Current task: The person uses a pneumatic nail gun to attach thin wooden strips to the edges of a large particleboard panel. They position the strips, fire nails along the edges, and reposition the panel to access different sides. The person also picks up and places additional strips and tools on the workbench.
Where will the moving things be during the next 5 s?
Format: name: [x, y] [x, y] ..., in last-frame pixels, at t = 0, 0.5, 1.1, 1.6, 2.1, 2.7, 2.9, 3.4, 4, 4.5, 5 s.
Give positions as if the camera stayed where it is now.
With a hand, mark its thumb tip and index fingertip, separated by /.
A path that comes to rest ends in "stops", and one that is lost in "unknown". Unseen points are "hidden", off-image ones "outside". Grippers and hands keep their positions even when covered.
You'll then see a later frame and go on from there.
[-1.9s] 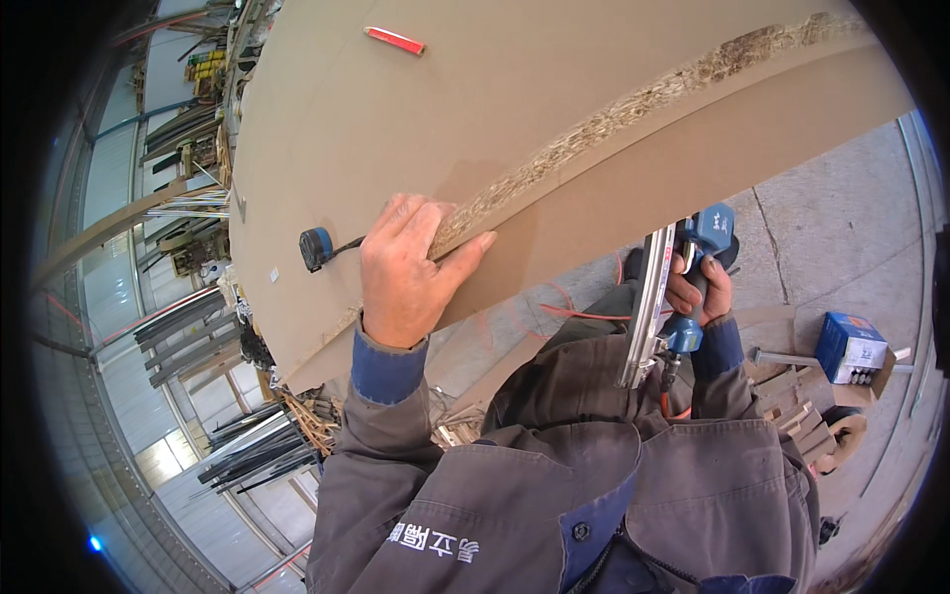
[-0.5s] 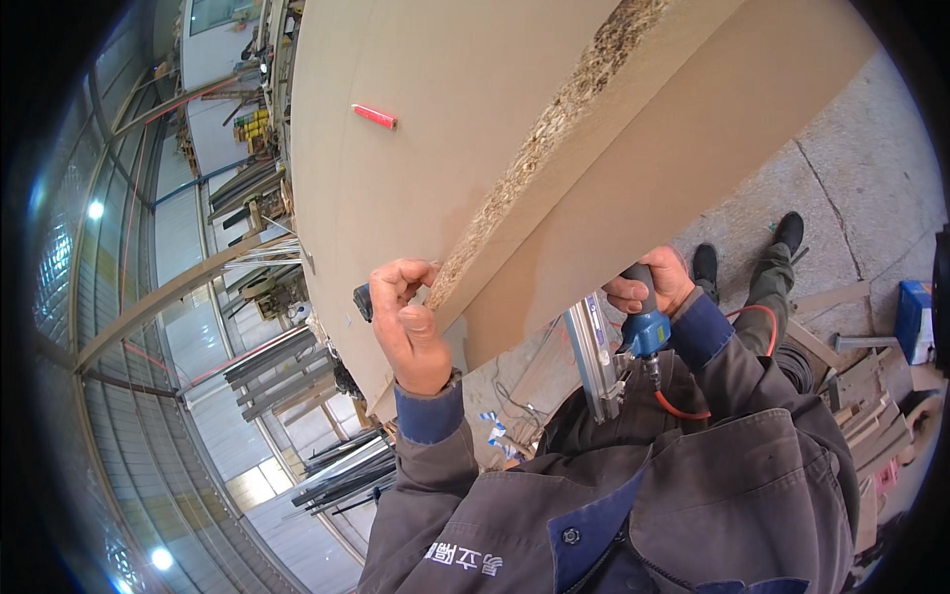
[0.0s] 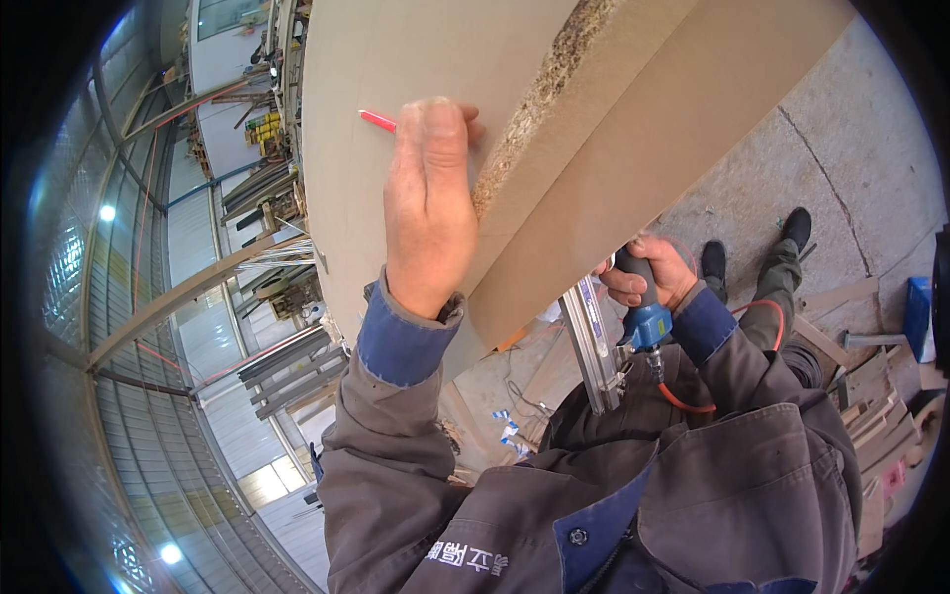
blue pneumatic nail gun: [626, 290] [626, 288] [629, 281] [634, 271] [643, 258] [663, 236] [674, 227] [695, 200] [725, 155] [750, 126] [774, 100]
left hand: [435, 113]/[463, 127] [431, 115]/[455, 121] [437, 121]/[456, 127] [435, 127]/[445, 127] [426, 139]/[437, 133] [425, 147]/[435, 144] [421, 155]/[432, 149] [420, 161]/[427, 152] [418, 172]/[423, 163] [417, 181]/[419, 170] [420, 183]/[416, 171]
right hand: [635, 233]/[596, 261] [631, 235]/[593, 261] [634, 226]/[601, 253] [641, 215]/[607, 245] [650, 202]/[613, 232] [680, 176]/[639, 203] [692, 165]/[653, 186] [716, 143]/[673, 158] [743, 101]/[702, 108] [767, 73]/[728, 76] [790, 45]/[751, 40]

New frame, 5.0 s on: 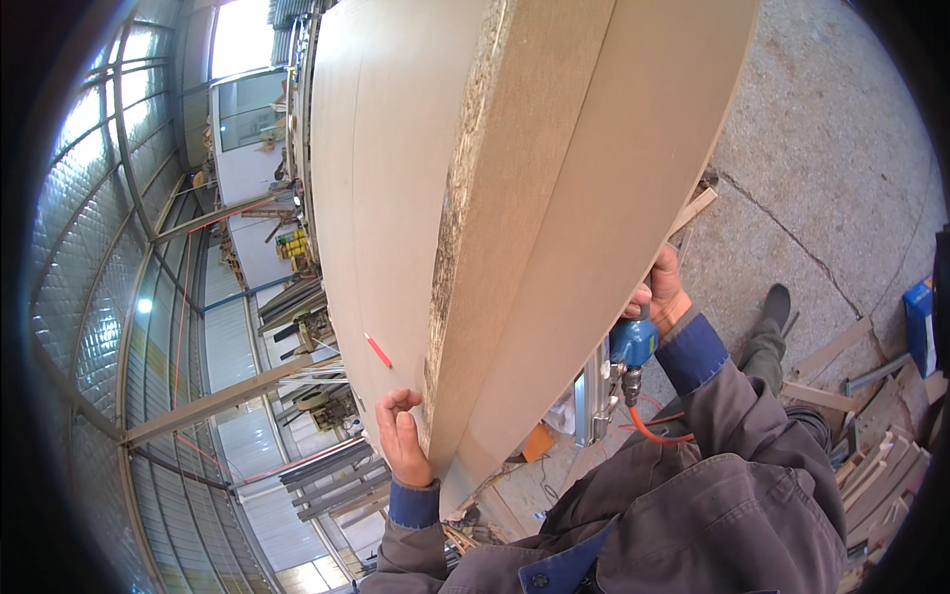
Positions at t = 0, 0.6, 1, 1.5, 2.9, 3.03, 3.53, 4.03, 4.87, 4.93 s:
blue pneumatic nail gun: [629, 318] [649, 286] [667, 260] [685, 286] [886, 396] [884, 413] [779, 446] [755, 431] [672, 502] [672, 502]
left hand: [403, 413]/[405, 392] [405, 415]/[403, 391] [404, 414]/[403, 392] [408, 417]/[406, 395] [441, 508]/[441, 507] [423, 504]/[422, 502] [446, 489]/[435, 481] stops
right hand: [657, 238]/[612, 259] [675, 198]/[628, 219] [690, 159]/[646, 180] [701, 131]/[673, 133] [901, 380]/[894, 370] [894, 398]/[895, 388] [768, 451]/[774, 447] [742, 441]/[753, 433] [659, 509]/[670, 507] [660, 508]/[670, 507]

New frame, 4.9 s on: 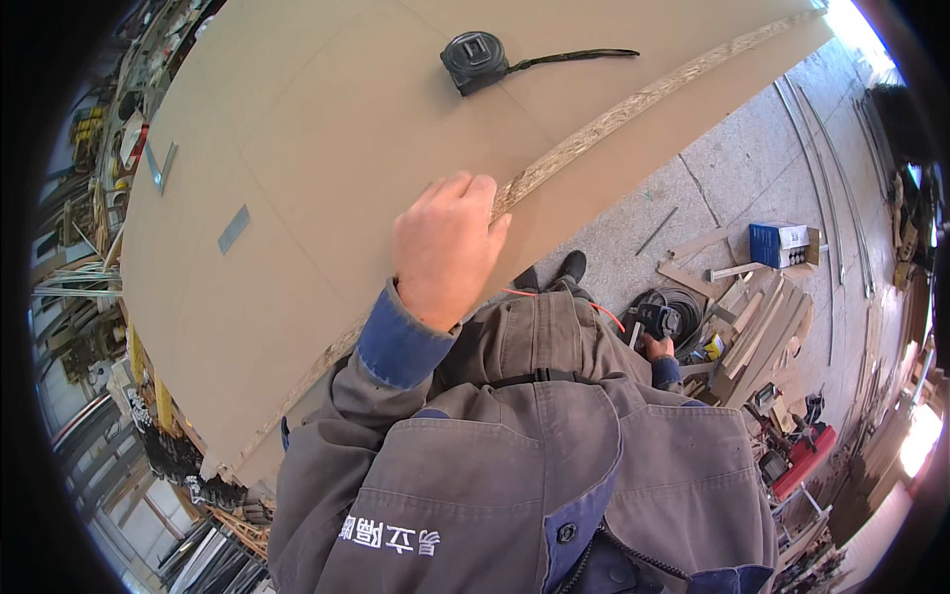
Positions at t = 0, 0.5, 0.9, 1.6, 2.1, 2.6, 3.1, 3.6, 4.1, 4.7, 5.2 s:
blue pneumatic nail gun: [652, 324] [651, 311] [670, 272] [683, 272] [689, 208] [666, 134] [673, 118] [670, 122] [661, 132] [643, 151] [627, 173]
left hand: [503, 221]/[481, 198] [508, 213]/[477, 199] [486, 158]/[455, 201] [467, 158]/[448, 195] [433, 158]/[413, 209] [413, 177]/[399, 201] [397, 185]/[397, 203] [410, 179]/[404, 198] [367, 222]/[358, 198] [407, 191]/[395, 186] [421, 177]/[406, 180]
right hand: [641, 333]/[643, 336] [646, 315]/[650, 313] [670, 264]/[666, 265] [688, 265]/[678, 265] [715, 207]/[688, 195] [687, 128]/[664, 113] [690, 102]/[670, 91] [684, 103]/[670, 92] [672, 109]/[656, 104] [653, 127]/[628, 118] [635, 143]/[614, 146]

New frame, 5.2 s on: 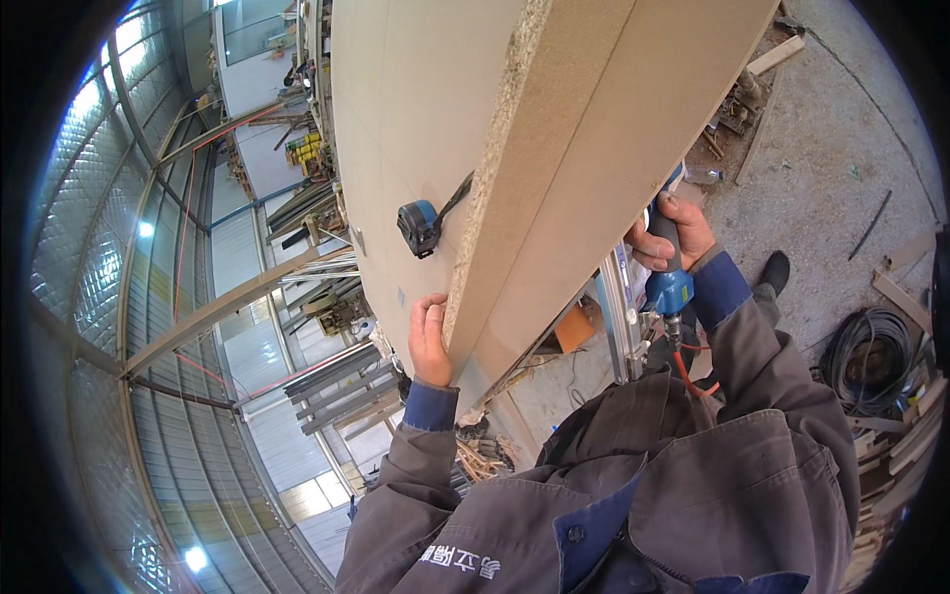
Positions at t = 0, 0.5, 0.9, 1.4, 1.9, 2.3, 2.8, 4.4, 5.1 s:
blue pneumatic nail gun: [653, 249] [643, 257] [637, 270] [630, 283] [628, 290] [672, 286] [747, 355] [718, 380] [700, 360]
left hand: [435, 309]/[443, 300] [434, 309]/[442, 299] [434, 309]/[441, 299] [435, 307]/[441, 297] [433, 307]/[440, 299] [412, 321]/[421, 307] [467, 393]/[490, 379] [479, 389]/[464, 382] [459, 383]/[477, 387]
right hand: [671, 193]/[631, 214] [660, 194]/[621, 218] [648, 207]/[611, 234] [633, 224]/[602, 252] [632, 230]/[600, 261] [699, 262]/[662, 262] [771, 360]/[752, 338] [738, 382]/[720, 365] [721, 363]/[702, 336]

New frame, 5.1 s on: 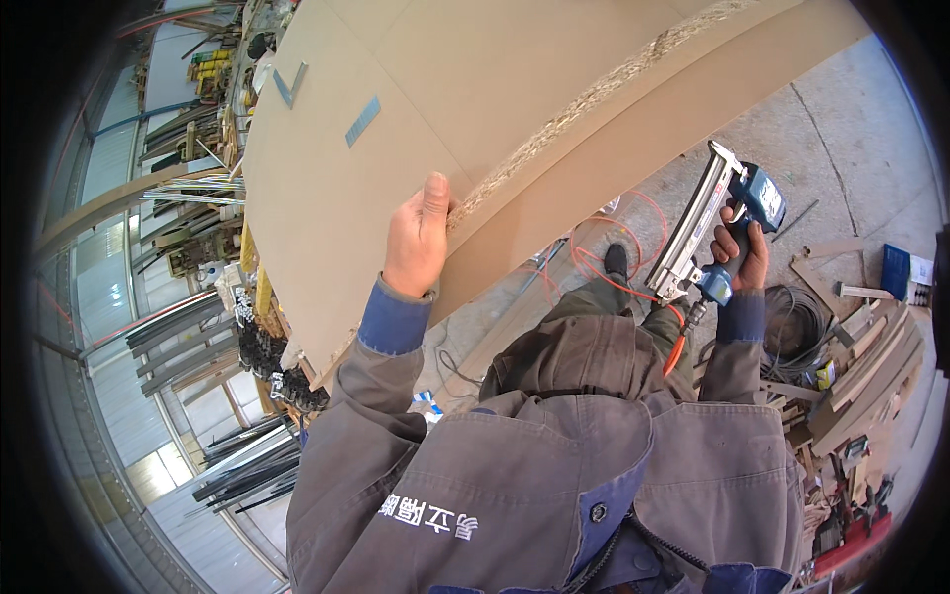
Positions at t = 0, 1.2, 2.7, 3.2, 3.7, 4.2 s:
blue pneumatic nail gun: [729, 226] [696, 139] [672, 157] [642, 183] [619, 208] [593, 231]
left hand: [447, 180]/[449, 216] [401, 192]/[405, 213] [401, 197]/[401, 198] [414, 182]/[419, 186] [410, 180]/[417, 182] [413, 178]/[416, 173]
right hand: [756, 223]/[731, 201] [719, 112]/[686, 106] [694, 123]/[660, 128] [663, 141]/[629, 150] [636, 162]/[605, 179] [606, 185]/[576, 207]

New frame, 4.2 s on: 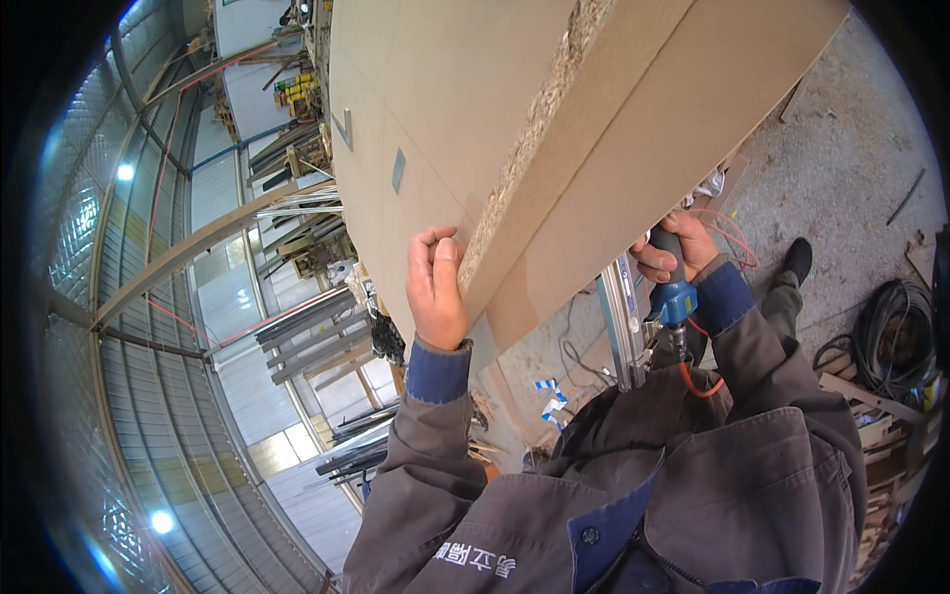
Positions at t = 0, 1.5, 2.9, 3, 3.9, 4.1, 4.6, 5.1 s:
blue pneumatic nail gun: [656, 267] [647, 285] [769, 391] [727, 385] [783, 348] [747, 357] [658, 369] [585, 399]
silver strip of nails: [398, 169] [398, 169] [398, 169] [398, 169] [420, 139] [427, 139] [417, 178] hidden
left hand: [442, 243]/[451, 231] [440, 242]/[449, 234] [622, 430]/[576, 391] [600, 416]/[549, 379] [416, 154]/[404, 148] [426, 151]/[415, 149] [416, 191]/[412, 198] [509, 299]/[490, 263]
right hand: [668, 207]/[636, 239] [668, 224]/[635, 238] [898, 372]/[862, 255] [868, 383]/[834, 263] [837, 428]/[825, 312] [795, 431]/[794, 318] [712, 414]/[689, 331] [614, 437]/[595, 359]

